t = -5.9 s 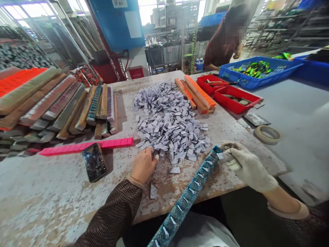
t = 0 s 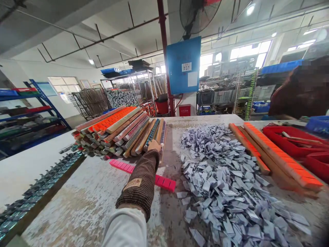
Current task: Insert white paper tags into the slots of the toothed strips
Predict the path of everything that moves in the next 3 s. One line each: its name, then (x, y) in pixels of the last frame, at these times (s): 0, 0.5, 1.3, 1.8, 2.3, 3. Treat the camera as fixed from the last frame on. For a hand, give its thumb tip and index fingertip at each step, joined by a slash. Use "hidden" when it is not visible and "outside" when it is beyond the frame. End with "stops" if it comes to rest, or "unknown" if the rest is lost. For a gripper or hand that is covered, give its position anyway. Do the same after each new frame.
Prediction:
blue toothed strip: (159, 132) (162, 143) outside outside outside outside
left hand: (161, 142)/(157, 141) (152, 155)/(155, 160) outside outside outside/(206, 240) (205, 236)/(207, 233)

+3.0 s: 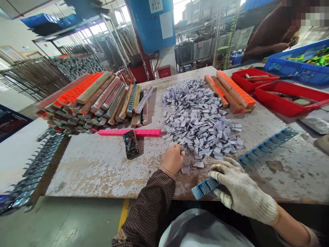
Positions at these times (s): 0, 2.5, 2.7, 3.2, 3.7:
white paper tag: hidden (229, 191) (223, 196) (215, 193) (214, 192)
left hand: (181, 153)/(183, 151) (212, 208)/(203, 188) (212, 201)/(206, 188) (214, 198)/(209, 189) (198, 169)/(200, 164)
right hand: (220, 187)/(211, 178) (234, 185)/(226, 179) (222, 192)/(221, 196) (214, 188)/(209, 187) (231, 183)/(233, 188)

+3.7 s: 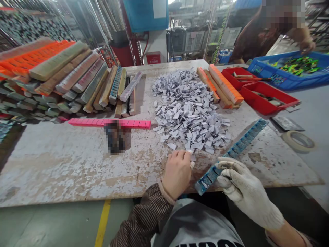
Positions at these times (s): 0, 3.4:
left hand: (189, 164)/(192, 158) (168, 148)/(175, 144)

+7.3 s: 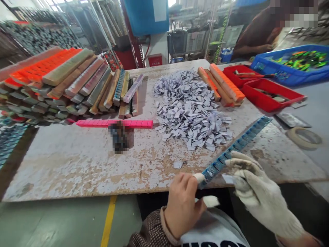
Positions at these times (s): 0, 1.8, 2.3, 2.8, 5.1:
white paper tag: hidden (204, 161) (233, 182) hidden hidden
left hand: (214, 197)/(205, 187) (202, 161)/(201, 166) (243, 193)/(216, 199) (229, 202)/(217, 212) (219, 184)/(208, 185)

